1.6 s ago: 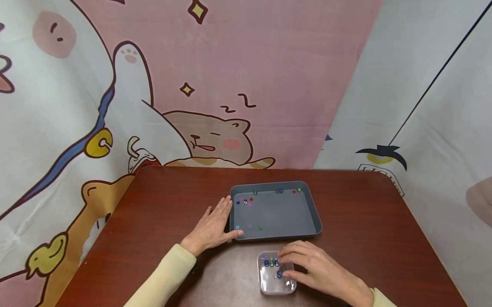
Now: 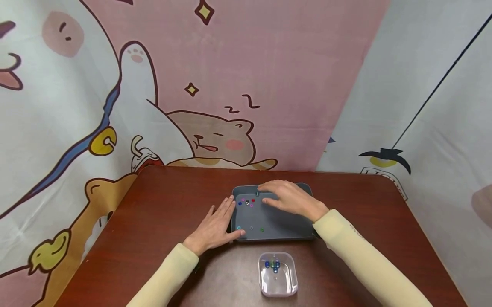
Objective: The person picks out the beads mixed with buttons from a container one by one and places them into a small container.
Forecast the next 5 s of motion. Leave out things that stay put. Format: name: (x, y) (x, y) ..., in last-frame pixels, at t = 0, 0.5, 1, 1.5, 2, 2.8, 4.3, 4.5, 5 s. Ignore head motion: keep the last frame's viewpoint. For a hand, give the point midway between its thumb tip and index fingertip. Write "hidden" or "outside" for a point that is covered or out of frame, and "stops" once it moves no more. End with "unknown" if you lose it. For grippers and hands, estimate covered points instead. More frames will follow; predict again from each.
green glass bead: (257, 194) (257, 194) (257, 194) (257, 194) (257, 194) (259, 198) (279, 190) (282, 192) (289, 203)
right hand: (266, 197) (263, 197) (260, 199) (261, 199) (262, 199) (264, 200) (283, 192) (288, 195) (293, 206)

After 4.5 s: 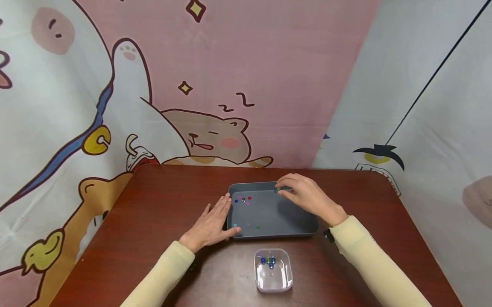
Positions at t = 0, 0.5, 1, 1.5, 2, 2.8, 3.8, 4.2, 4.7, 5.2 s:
green glass bead: (277, 189) (283, 200) (287, 214) (286, 234) (281, 254) (277, 268) (279, 288) stops
right hand: (282, 192) (287, 203) (292, 218) (289, 237) (284, 258) (282, 268) (290, 196) (286, 195) stops

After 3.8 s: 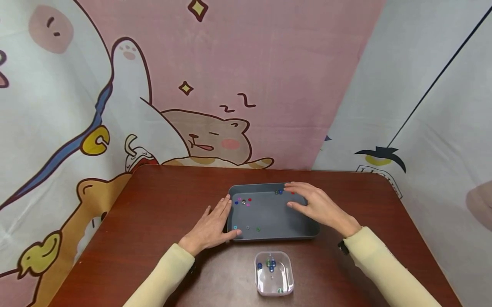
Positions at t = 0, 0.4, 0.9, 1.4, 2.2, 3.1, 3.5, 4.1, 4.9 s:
dark blue glass bead: (281, 192) (281, 192) hidden hidden hidden (283, 198) (285, 197) (289, 202) (291, 220)
right hand: (291, 198) (287, 197) (285, 196) (284, 197) (285, 199) (286, 200) (289, 199) (294, 205) (296, 223)

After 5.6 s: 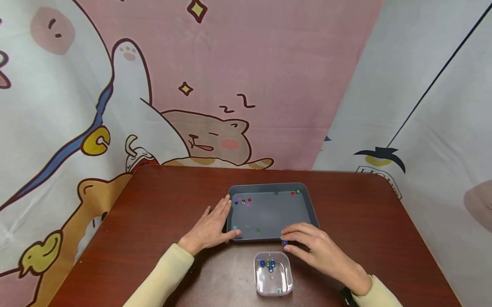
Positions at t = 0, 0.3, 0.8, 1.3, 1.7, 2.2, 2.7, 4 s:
dark blue glass bead: (284, 243) (281, 252) (278, 260) (277, 266) (275, 267) (272, 271) stops
right hand: (288, 246) (285, 254) (283, 264) (281, 270) (280, 270) (281, 258) (288, 225) (283, 198)

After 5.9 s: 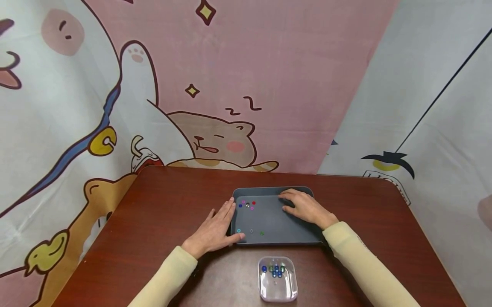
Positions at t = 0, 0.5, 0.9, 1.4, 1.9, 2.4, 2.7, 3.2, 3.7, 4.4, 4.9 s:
amber glass bead: (281, 197) (281, 199) (282, 201) (283, 204) (286, 202) (292, 208) (294, 218) (291, 237) (285, 254) (282, 268) (281, 276)
right hand: (286, 203) (286, 204) (287, 205) (288, 206) (291, 203) (297, 211) (299, 219) (295, 238) (289, 254) (285, 269) (285, 277)

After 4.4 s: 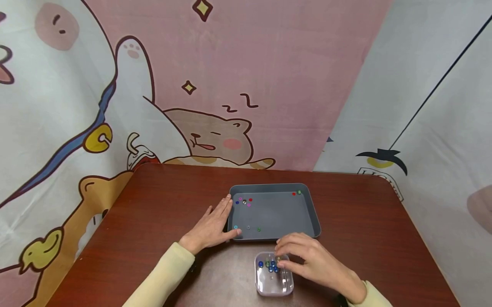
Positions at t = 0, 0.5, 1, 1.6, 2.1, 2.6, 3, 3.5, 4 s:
amber glass bead: (278, 259) (277, 267) (277, 269) (273, 274) stops
right hand: (282, 264) (281, 271) (281, 272) (290, 242) (307, 212) (319, 208) (321, 210) (317, 201) (306, 195)

